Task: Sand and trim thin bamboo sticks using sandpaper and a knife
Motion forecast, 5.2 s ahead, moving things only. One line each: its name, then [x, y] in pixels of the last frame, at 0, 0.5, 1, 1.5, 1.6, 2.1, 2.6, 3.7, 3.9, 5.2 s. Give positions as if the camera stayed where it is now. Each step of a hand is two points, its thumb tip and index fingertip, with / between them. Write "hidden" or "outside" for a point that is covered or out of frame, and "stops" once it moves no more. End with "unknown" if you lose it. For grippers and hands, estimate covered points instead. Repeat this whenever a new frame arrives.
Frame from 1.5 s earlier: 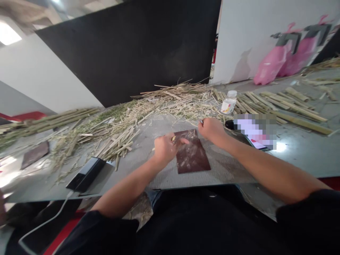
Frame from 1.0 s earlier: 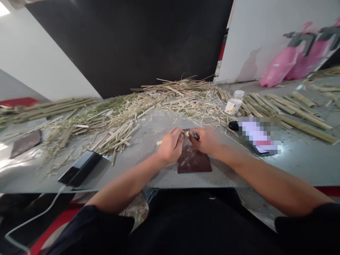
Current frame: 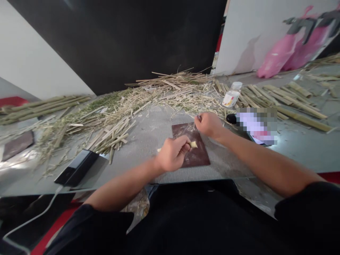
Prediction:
thin flat bamboo strip: [178, 147] [169, 142] [176, 148] [167, 141] [168, 142] [173, 146] [166, 142] [179, 135] [179, 125] [191, 110]
red utility knife: [200, 119] [194, 136] [198, 123] [195, 135] [195, 136] [197, 126] [200, 124] [208, 120] stops
left hand: [188, 143]/[187, 148] [182, 135]/[182, 142] [187, 143]/[187, 147] [180, 137]/[182, 141] [180, 138]/[182, 141] [184, 144]/[186, 147] [179, 135]/[181, 139] [180, 139]/[185, 143] [179, 135]/[185, 137] [183, 145]/[179, 132]
right hand: [194, 120]/[200, 127] [186, 138]/[192, 141] [192, 123]/[200, 130] [188, 138]/[194, 141] [189, 139]/[194, 141] [192, 128]/[198, 133] [190, 123]/[195, 129] [178, 131]/[179, 143] [177, 133]/[180, 132] [184, 130]/[189, 133]

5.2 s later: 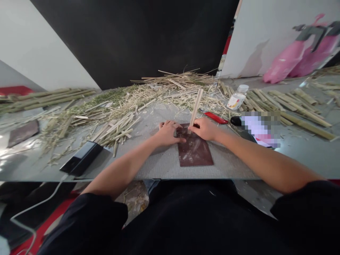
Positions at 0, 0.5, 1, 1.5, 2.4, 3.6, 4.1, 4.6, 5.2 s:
thin flat bamboo strip: [196, 108] [197, 109] [193, 111] [184, 126] [197, 128] [192, 119] [193, 118] [195, 112] [194, 118]
left hand: [186, 142]/[183, 130] [184, 135]/[184, 137] [180, 131]/[179, 133] [157, 113]/[158, 114] [132, 110]/[134, 110] [186, 151]/[187, 128] stops
right hand: [188, 128]/[193, 132] [187, 129]/[196, 133] [188, 133]/[196, 135] [190, 139]/[197, 141] [206, 136]/[214, 135] [188, 135]/[193, 138] [189, 134]/[193, 137] [188, 133]/[192, 136] [187, 137]/[186, 140]

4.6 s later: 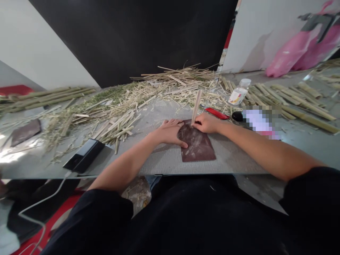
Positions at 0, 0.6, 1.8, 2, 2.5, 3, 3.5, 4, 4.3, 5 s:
thin flat bamboo strip: [196, 108] [195, 115] [201, 117] [201, 117] [193, 115] [184, 114] [189, 111] [192, 108] [197, 104] [200, 101]
left hand: [188, 149]/[188, 125] [187, 148]/[187, 124] [188, 129]/[187, 134] [187, 129]/[187, 134] [189, 147]/[188, 123] [189, 147]/[189, 123] [189, 148]/[188, 123] [190, 147]/[187, 123] [190, 134]/[188, 129] [192, 127]/[188, 129]
right hand: [190, 129]/[193, 133] [188, 134]/[188, 136] [188, 129]/[189, 129] [189, 129]/[189, 130] [190, 131]/[191, 134] [184, 130]/[190, 133] [186, 126]/[194, 131] [185, 125]/[196, 131] [188, 116]/[195, 129] [187, 117]/[189, 121]

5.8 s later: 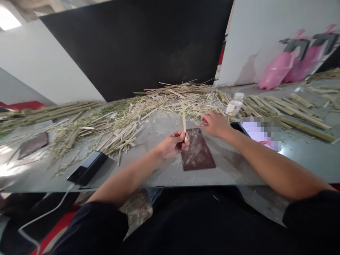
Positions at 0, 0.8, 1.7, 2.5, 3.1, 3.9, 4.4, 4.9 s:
thin flat bamboo strip: [184, 125] [173, 121] [182, 120] [182, 122] [182, 123] [183, 124] [186, 127] [185, 130]
red utility knife: [207, 123] [197, 134] [197, 140] [197, 140] [195, 142] [196, 135] [200, 131] [200, 124]
left hand: [189, 135]/[184, 141] [181, 131]/[175, 133] [187, 133]/[182, 138] [188, 134]/[183, 138] [183, 134]/[181, 139] [182, 132]/[181, 139] [184, 131]/[183, 141] [184, 134]/[181, 141]
right hand: [199, 125]/[201, 122] [191, 136]/[192, 136] [191, 143]/[197, 143] [190, 143]/[196, 143] [189, 144]/[195, 144] [190, 137]/[196, 138] [192, 132]/[199, 134] [193, 124]/[198, 127]

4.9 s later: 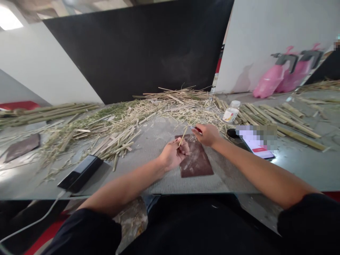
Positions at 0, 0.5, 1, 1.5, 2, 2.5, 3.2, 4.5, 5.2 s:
thin flat bamboo strip: [184, 135] [186, 133] [195, 143] [194, 137] [176, 127] [176, 126] [174, 130] [184, 134] [188, 136]
red utility knife: [198, 130] [207, 124] [203, 131] [203, 132] [196, 147] [194, 147] [191, 145] [195, 140] [205, 135]
left hand: [183, 140]/[180, 146] [185, 137]/[182, 149] [194, 145]/[193, 156] [196, 148]/[191, 157] [182, 135]/[182, 145] [180, 136]/[181, 146] [181, 133]/[179, 144] [191, 144]/[189, 154] [195, 147]/[190, 156]
right hand: [192, 130]/[196, 133] [201, 121]/[206, 128] [195, 127]/[198, 130] [195, 124]/[193, 127] [191, 149]/[193, 150] [190, 148]/[193, 150] [188, 146]/[190, 148] [188, 137]/[195, 143] [194, 124]/[197, 133]

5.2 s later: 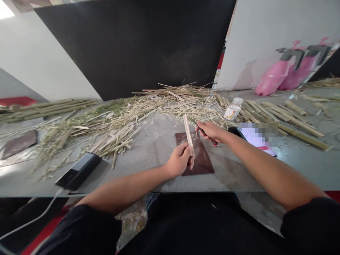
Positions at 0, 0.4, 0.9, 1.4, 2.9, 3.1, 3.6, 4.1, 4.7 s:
thin flat bamboo strip: [189, 135] [193, 140] [188, 141] [188, 142] [186, 142] [191, 147] [190, 145] [190, 146] [177, 128]
red utility knife: [206, 134] [203, 134] [197, 137] [197, 136] [195, 137] [199, 132] [197, 134] [209, 129] [203, 135]
left hand: [196, 146]/[190, 155] [197, 148]/[195, 159] [191, 145]/[189, 157] [190, 146]/[190, 157] [188, 146]/[186, 155] [192, 150]/[190, 160] [191, 149]/[187, 159] [193, 149]/[189, 158] [190, 138]/[190, 138]
right hand: [195, 122]/[198, 131] [188, 132]/[198, 135] [193, 138]/[197, 141] [195, 138]/[197, 140] [193, 138]/[195, 141] [197, 134]/[199, 137] [196, 134]/[195, 136] [197, 123]/[200, 131] [190, 136]/[194, 135]

